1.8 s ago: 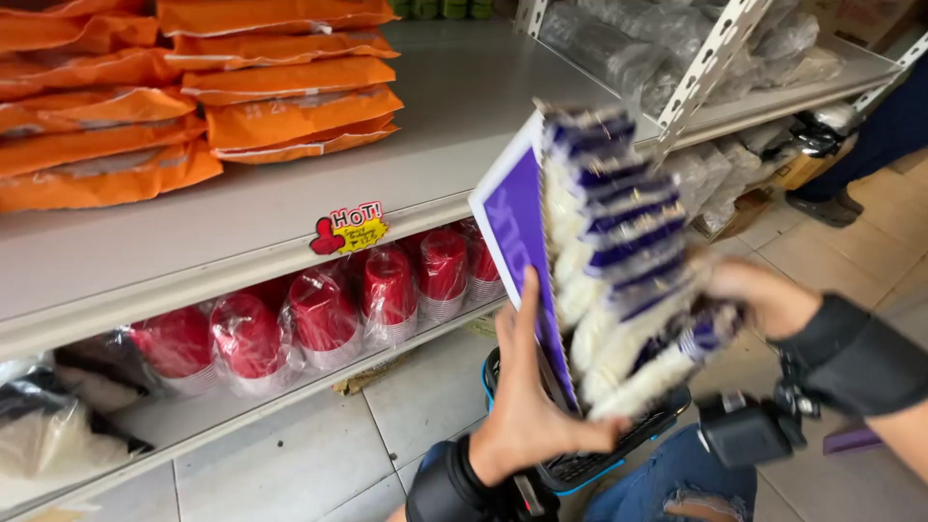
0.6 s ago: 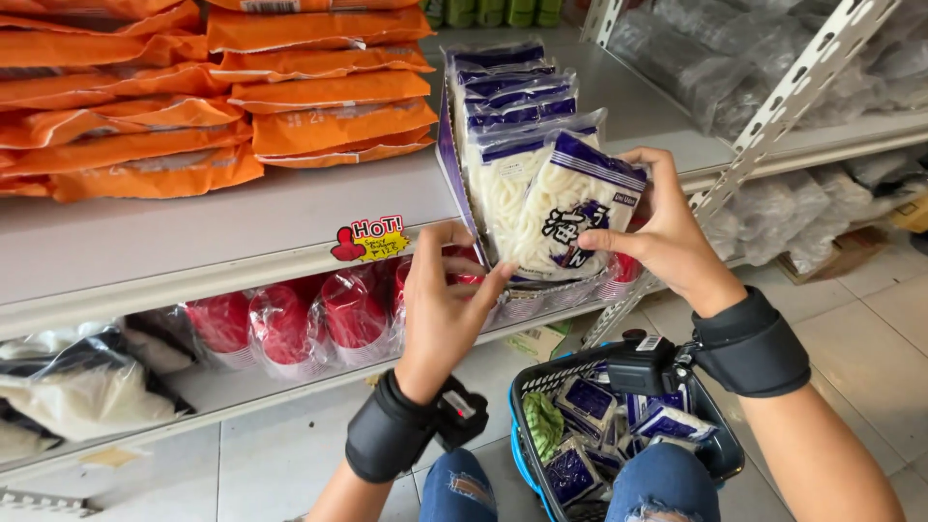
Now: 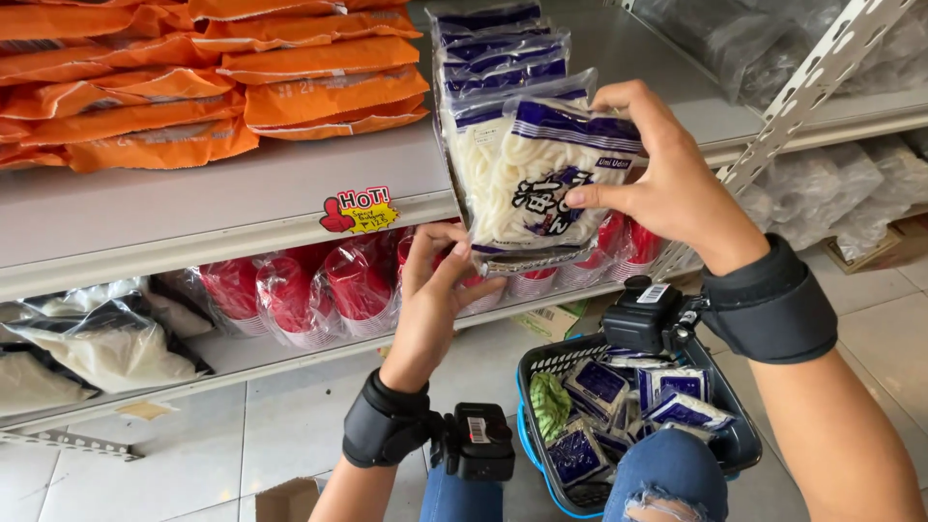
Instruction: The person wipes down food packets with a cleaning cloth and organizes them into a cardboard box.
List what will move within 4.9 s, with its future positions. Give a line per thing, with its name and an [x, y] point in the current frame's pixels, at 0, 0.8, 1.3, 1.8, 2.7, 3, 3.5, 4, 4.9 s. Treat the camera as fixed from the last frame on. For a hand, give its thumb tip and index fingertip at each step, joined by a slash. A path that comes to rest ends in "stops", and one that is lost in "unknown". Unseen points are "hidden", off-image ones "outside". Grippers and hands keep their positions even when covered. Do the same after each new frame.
purple display box filled with udon packets: [508, 130] [504, 135] [508, 155] [509, 150] [508, 137] [495, 122] [499, 106] [480, 52] [496, 57]
white and purple udon packet: [558, 181] [578, 177] [548, 211] [562, 194] [526, 224] [527, 186] [507, 164] [491, 88] [510, 102]
left hand: [467, 252]/[461, 243] [479, 241]/[454, 227] [486, 272]/[457, 227] [481, 257]/[502, 245] [518, 256]/[492, 213] [501, 235]/[445, 179] [481, 229]/[429, 149] [480, 153]/[420, 88] [487, 141]/[436, 73]
right hand: [564, 204]/[595, 113] [581, 200]/[620, 122] [557, 224]/[567, 154] [564, 204]/[592, 130] [534, 234]/[535, 169] [530, 209]/[566, 108] [493, 262]/[474, 194] [504, 166]/[469, 109] [531, 155]/[574, 59]

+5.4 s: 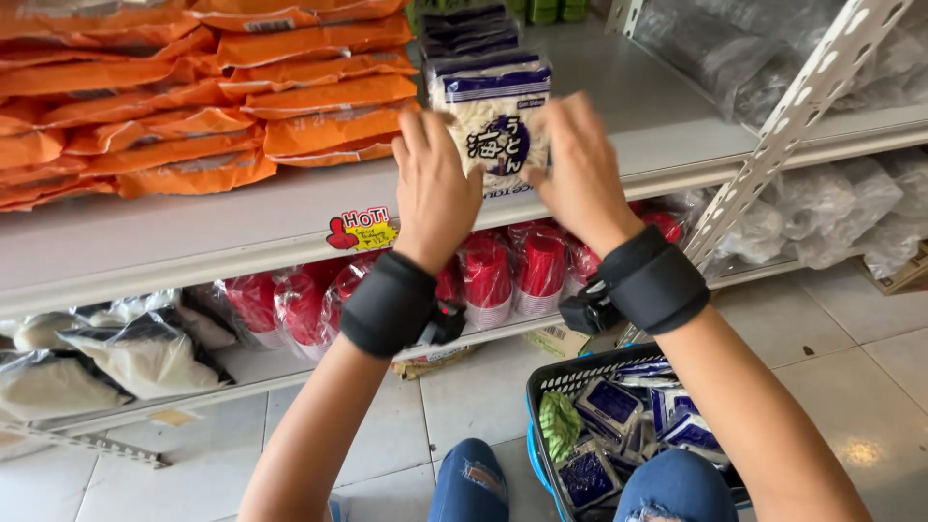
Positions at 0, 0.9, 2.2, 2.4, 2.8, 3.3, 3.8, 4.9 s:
purple display box filled with udon packets: [486, 94] [473, 75] hidden hidden hidden hidden hidden hidden
white and purple udon packet: [496, 128] [488, 105] hidden hidden hidden hidden hidden hidden
green cleaning cloth: [560, 423] [560, 423] [560, 423] [560, 423] [560, 423] [542, 421] [594, 393] [501, 453]
white and purple udon packet: [587, 479] [587, 479] [587, 479] [587, 479] [587, 479] [581, 456] [576, 436] outside
left hand: [479, 172]/[445, 120] [489, 181]/[488, 170] unknown
right hand: [532, 158]/[557, 103] [528, 180]/[511, 170] [536, 207]/[535, 184] [601, 297]/[596, 277] [607, 395]/[607, 380] [547, 447]/[539, 435] [582, 433]/[584, 394] [502, 513]/[503, 463]

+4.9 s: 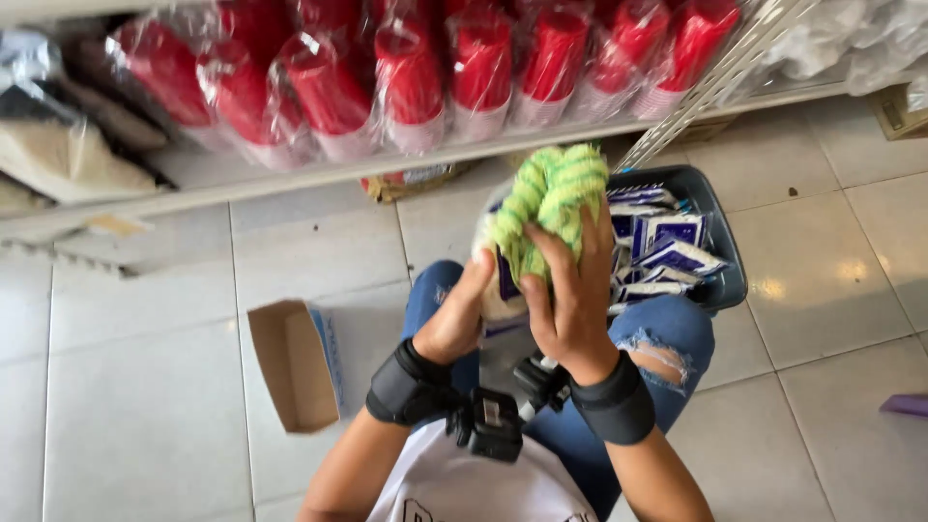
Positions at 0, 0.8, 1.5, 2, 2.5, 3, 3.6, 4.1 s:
green cleaning cloth: [551, 203] [433, 312] [362, 309] [363, 280] [400, 296] [424, 307] [454, 270] [435, 259]
white and purple udon packet: [502, 268] [342, 337] [277, 333] [279, 345] [187, 380] [243, 341] [292, 309] [330, 288]
open brown cardboard box with blue sides: [294, 365] [294, 365] [294, 365] [294, 365] [298, 391] [406, 349] [435, 319] [368, 288]
left hand: [481, 245]/[529, 228] [423, 309]/[399, 268] [376, 327]/[359, 274] [344, 332]/[331, 298] [261, 349]/[240, 334] [320, 306]/[309, 289] [364, 282]/[353, 267] [354, 289]/[358, 275]
right hand: [526, 278]/[532, 231] [446, 316]/[449, 255] [409, 353]/[390, 302] [386, 294]/[380, 273] [354, 361]/[335, 343] [431, 310]/[424, 289] [463, 276]/[455, 261] [463, 277]/[453, 243]

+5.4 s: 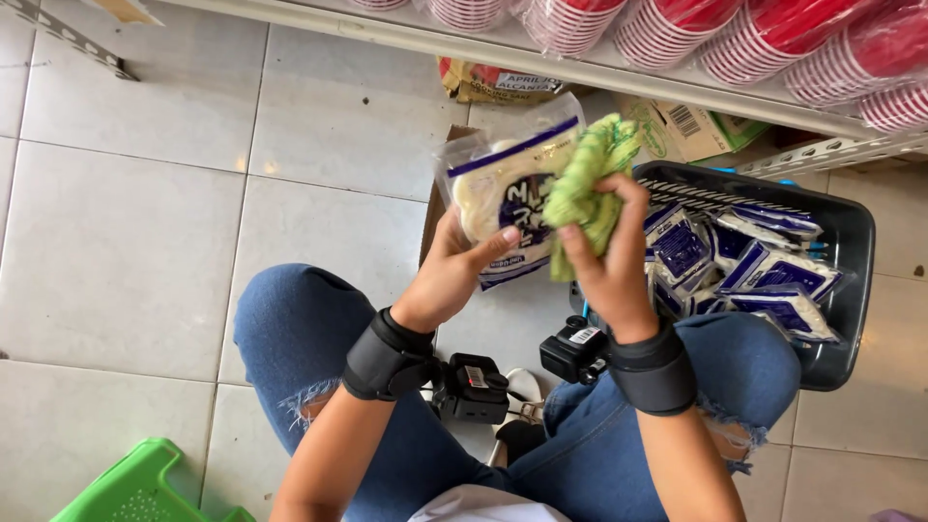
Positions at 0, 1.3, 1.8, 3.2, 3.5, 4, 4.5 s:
green cleaning cloth: [592, 186] [625, 167] [487, 141] [504, 160] [555, 134] [537, 149] [542, 147]
white and purple udon packet: [515, 196] [546, 174] [486, 173] hidden [506, 193] [493, 193] [499, 201]
open brown cardboard box with blue sides: [447, 203] [447, 203] [447, 203] [504, 229] [496, 225] [497, 231] [507, 239]
left hand: [517, 235]/[515, 186] [461, 178]/[439, 144] [481, 172]/[463, 131] [457, 218]/[458, 216] [478, 184]/[505, 115] [485, 173]/[504, 135] [481, 194]/[494, 169]
right hand: [563, 231]/[591, 188] [568, 205]/[612, 152] [504, 161]/[484, 129] [519, 169]/[495, 157] [540, 177]/[554, 125] [510, 197]/[509, 153] [534, 179]/[524, 167]

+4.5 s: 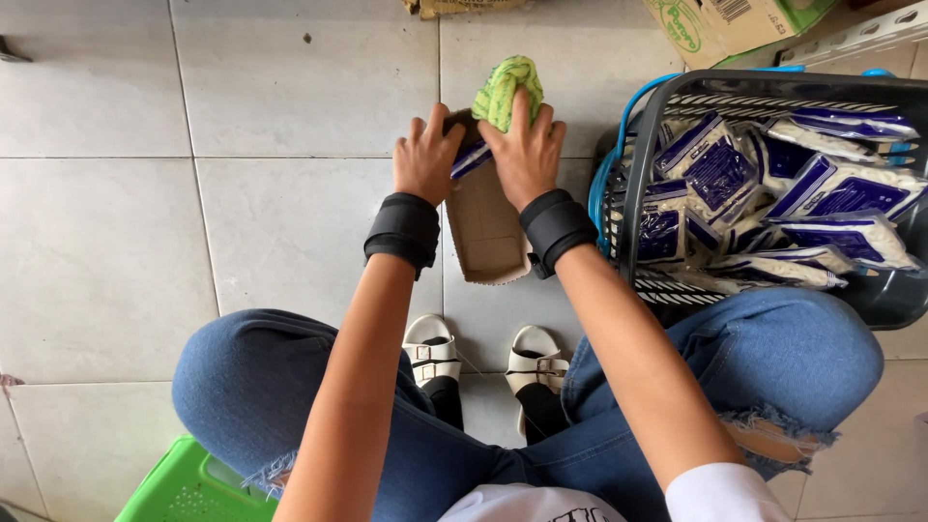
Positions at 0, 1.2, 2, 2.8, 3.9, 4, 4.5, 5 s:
green cleaning cloth: [508, 91] [501, 94] [515, 93] [570, 98] [703, 152] [701, 152] [921, 74] [702, 169]
white and purple udon packet: [471, 160] [478, 137] [484, 130] [488, 122] [432, 101] stops
open brown cardboard box with blue sides: [486, 210] [481, 217] [487, 211] [481, 203] [458, 192] stops
white and purple udon packet: [657, 232] [657, 232] [657, 232] [657, 232] [675, 104] [671, 103] [790, 91] [708, 121]
left hand: [446, 163]/[454, 131] [443, 137]/[449, 126] [443, 145]/[449, 135] [495, 127]/[477, 112] [692, 154]/[667, 131] [684, 165]/[657, 134] [802, 121]/[789, 86] [637, 195]/[657, 143]
right hand: [504, 133]/[490, 122] [504, 129]/[499, 124] [519, 128]/[502, 110] [545, 139]/[547, 53] [697, 160]/[710, 114] [693, 160]/[706, 113] [872, 107]/outside [646, 222]/[686, 175]

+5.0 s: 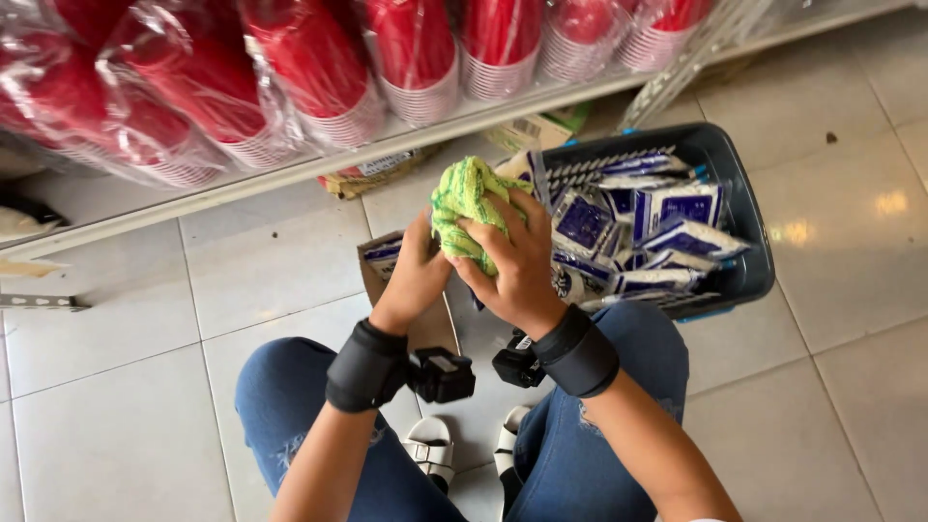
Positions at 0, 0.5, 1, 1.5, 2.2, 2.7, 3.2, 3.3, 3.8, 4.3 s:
green cleaning cloth: [473, 207] [396, 268] [414, 253] [477, 240] [399, 296] [410, 244] [394, 269] [409, 236] [461, 247] [483, 234]
white and purple udon packet: [515, 186] [451, 212] [415, 222] [432, 261] [408, 245] [411, 275] [404, 252] [403, 273] [448, 305] [420, 240]
left hand: [466, 240]/[464, 205] [399, 283]/[385, 233] [383, 279]/[373, 234] [372, 272]/[374, 243] [338, 262]/[395, 244] [343, 278]/[392, 236] [335, 312]/[363, 236] [351, 327]/[375, 237] [399, 331]/[415, 265] [400, 299]/[392, 246]
right hand: [458, 250]/[464, 214] [388, 313]/[379, 279] [407, 286]/[405, 252] [453, 246]/[450, 212] [399, 321]/[386, 299] [397, 308]/[383, 259] [391, 321]/[371, 291] [397, 295]/[380, 253] [435, 284]/[438, 232] [452, 230]/[480, 204]

